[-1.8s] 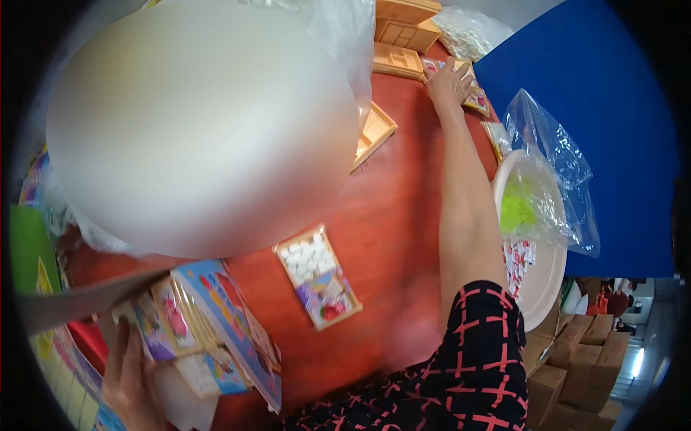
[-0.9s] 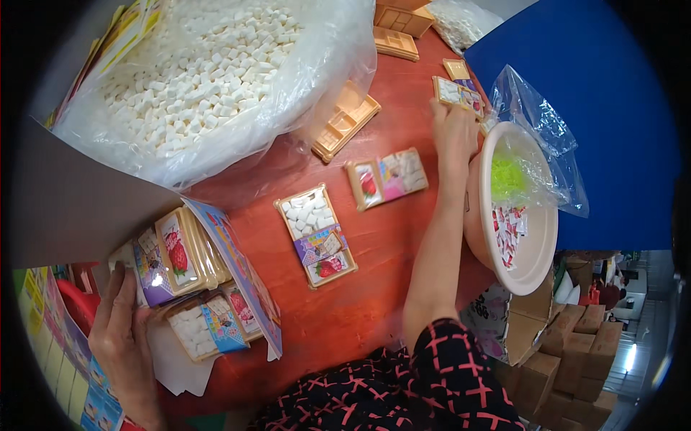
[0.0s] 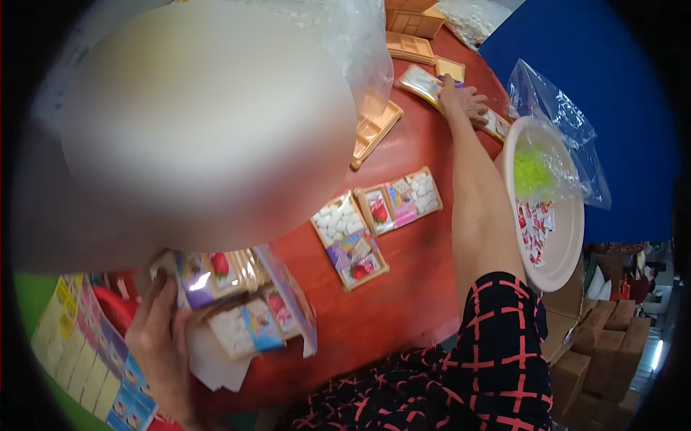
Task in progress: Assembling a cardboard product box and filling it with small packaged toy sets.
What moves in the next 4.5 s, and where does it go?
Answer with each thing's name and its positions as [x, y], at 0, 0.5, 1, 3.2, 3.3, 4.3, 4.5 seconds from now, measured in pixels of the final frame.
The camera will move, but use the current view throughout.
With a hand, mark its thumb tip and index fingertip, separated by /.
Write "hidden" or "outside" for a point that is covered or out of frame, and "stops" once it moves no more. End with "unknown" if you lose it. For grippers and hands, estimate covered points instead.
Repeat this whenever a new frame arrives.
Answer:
toy pack with purple band: [350, 241] [350, 241] [350, 241] [397, 279] [393, 278] [374, 271] [372, 272]
toy pack with pink band: [398, 200] [398, 200] [398, 200] [425, 246] [421, 241] [347, 226] [340, 227]
toy pack with yellow band: [431, 89] [403, 185] [403, 185] [403, 185] [403, 185] [389, 238] [384, 235]
toy pack with purple band: [451, 75] [451, 75] [451, 75] [451, 75] [451, 75] [402, 130] [411, 134]
toy pack with yellow band: [493, 124] [483, 148] [475, 166] [481, 179] stops
left hand: [184, 306]/[169, 277] [182, 290]/[168, 263] [378, 335]/[379, 303] [408, 274]/[376, 241] [404, 270]/[378, 239] [380, 271]/[361, 238] [375, 271]/[358, 238]
right hand: [451, 76]/[476, 91] [409, 147]/[427, 144] [406, 110]/[420, 111] [434, 222]/[415, 181] [431, 203]/[420, 165] [408, 148]/[420, 123] [431, 148]/[427, 139]

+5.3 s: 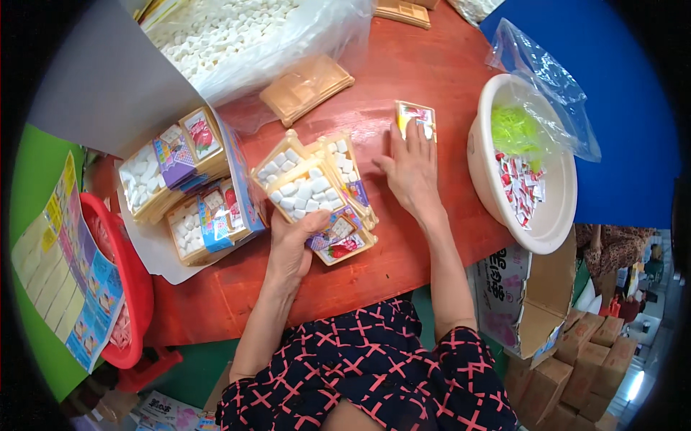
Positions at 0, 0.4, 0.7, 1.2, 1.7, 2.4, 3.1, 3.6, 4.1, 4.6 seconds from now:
toy pack with purple band: [323, 212] [334, 222] [359, 224] [353, 231] [365, 225] [387, 221] [419, 198] [420, 207] [396, 230] [402, 231]
toy pack with pink band: [285, 166] [305, 168] [355, 182] [341, 199] [355, 196] [386, 202] [410, 186] [411, 195] [390, 211] [396, 215]
toy pack with yellow band: [323, 162] [337, 163] [348, 165] [329, 170] [342, 173] [380, 190] [391, 182] [392, 189] [374, 200] [380, 204]
toy pack with purple band: [348, 178] [363, 180] [352, 156] [348, 163] [356, 158] [378, 165] [381, 166] [384, 173] [369, 179] [376, 184]
toy pack with yellow band: [417, 131] [395, 141] [405, 158] [407, 177] [388, 151] [389, 142] [373, 150] [378, 159] [368, 157] [378, 161]
left hand: [324, 210]/[308, 178] [338, 225]/[329, 184] [358, 236]/[349, 176] [352, 241]/[348, 191] [364, 242]/[325, 163] [386, 239]/[331, 149] [401, 223]/[345, 156] [380, 221]/[354, 165] [390, 242]/[320, 172] [394, 240]/[332, 180]
right hand: [382, 153]/[408, 120] [405, 169]/[420, 130] [396, 201]/[385, 178] [403, 190]/[398, 169] [411, 218]/[382, 156] [360, 221]/[378, 161] [402, 227]/[381, 168] [414, 233]/[394, 158] [370, 240]/[367, 206] [375, 242]/[371, 204]

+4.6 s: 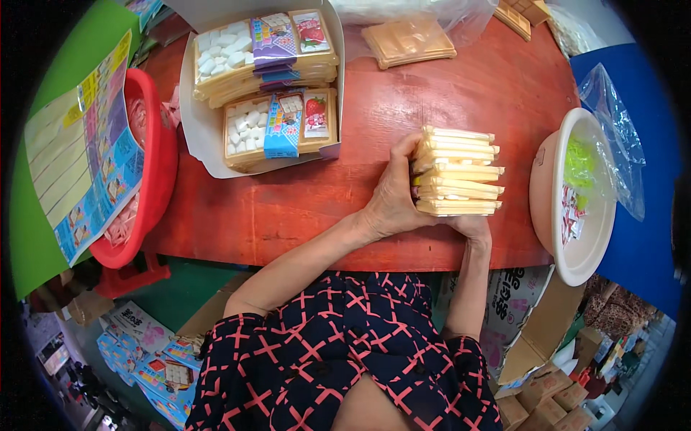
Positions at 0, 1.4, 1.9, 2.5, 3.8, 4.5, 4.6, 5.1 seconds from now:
toy pack with purple band: [459, 209] [494, 196] [493, 194] [404, 99] [286, 99] [290, 85] [292, 87] [284, 101]
toy pack with pink band: [459, 192] [492, 179] [488, 178] hidden hidden hidden hidden hidden
toy pack with yellow band: [458, 172] [486, 168] hidden hidden hidden hidden hidden hidden
toy pack with purple band: [457, 153] [482, 148] [471, 151] hidden hidden hidden hidden hidden
blue cardboard product box: [266, 97] [266, 97] [266, 97] [266, 97] [266, 97] [267, 76] [267, 78] [263, 82]
left hand: [450, 214]/[419, 132] [487, 218]/[480, 162] [482, 224]/[482, 167] [310, 184]/[303, 157] [341, 184]/[344, 147] [232, 157]/[192, 117] [227, 156]/[190, 117] [211, 148]/[185, 121]
right hand: [425, 212]/[433, 174] [481, 204]/[473, 127] [381, 188]/[385, 94] [413, 167]/[327, 53] [289, 127]/[288, 94] [292, 129]/[291, 90] [294, 126]/[294, 86] [289, 140]/[296, 102]

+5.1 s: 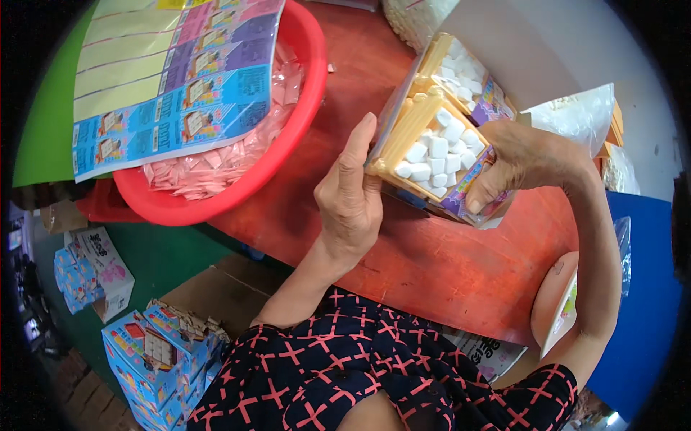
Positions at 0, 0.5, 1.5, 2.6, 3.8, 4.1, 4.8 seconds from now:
toy pack with purple band: [453, 164] [442, 160] [429, 142] [451, 151] [475, 218] stops
left hand: [364, 159]/[368, 120] [365, 162]/[382, 121] [348, 155]/[360, 107] [410, 162]/[415, 129] [437, 147]/[463, 102] [452, 156]/[461, 98] [466, 209]/[482, 148]
right hand: [468, 213]/[461, 171] [460, 210]/[459, 175] [430, 160]/[429, 107] [478, 109]/[454, 70] [448, 227]/[465, 175] [448, 227]/[466, 181] [519, 218]/[528, 204]

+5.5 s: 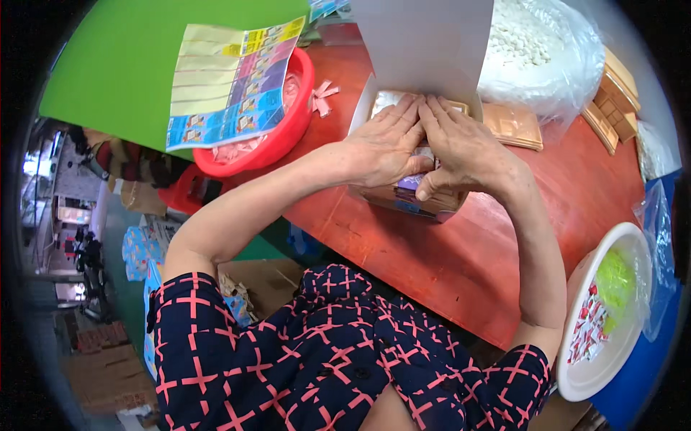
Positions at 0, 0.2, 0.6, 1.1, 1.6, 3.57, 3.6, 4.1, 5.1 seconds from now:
blue cardboard product box: [416, 153] [416, 153] [416, 153] [377, 147] [391, 144] [407, 141] stops
left hand: [435, 167]/[431, 105] [440, 156]/[434, 100] [438, 151]/[440, 111] [346, 148]/[353, 134] [382, 203]/[358, 144] [377, 190]/[390, 136] [377, 189]/[389, 137] [365, 112]/[345, 97] [369, 127]/[371, 85]
right hand: [428, 191]/[427, 99] [431, 187]/[428, 95] [423, 191]/[422, 82] [387, 178]/[401, 86] [398, 155]/[405, 94] [390, 215]/[403, 118] [392, 214]/[402, 117] [388, 203]/[400, 112] [379, 205]/[394, 109]

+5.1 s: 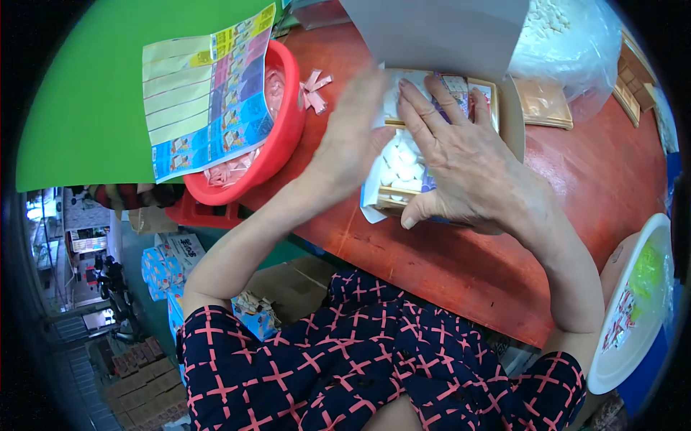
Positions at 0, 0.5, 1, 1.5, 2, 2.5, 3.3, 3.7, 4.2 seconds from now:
blue cardboard product box: [441, 145] [441, 145] [441, 145] [441, 145] [435, 145] [441, 147] [447, 149] [444, 128] [458, 138]
left hand: [383, 123]/[378, 71] [438, 199]/[417, 86] [447, 159]/[445, 85] [459, 151]/[469, 102] [459, 160]/[466, 105] [440, 165]/[462, 107] [417, 142]/[433, 111] [428, 111]/[379, 27] [407, 98]/[414, 70]
right hand: [409, 219]/[412, 98] [428, 229]/[435, 92] [441, 212]/[452, 87] [550, 112]/[563, 104] [523, 116]/[526, 103] [509, 142]/[519, 110] [499, 127]/[498, 112] [499, 109]/[531, 52] [517, 91]/[511, 76]

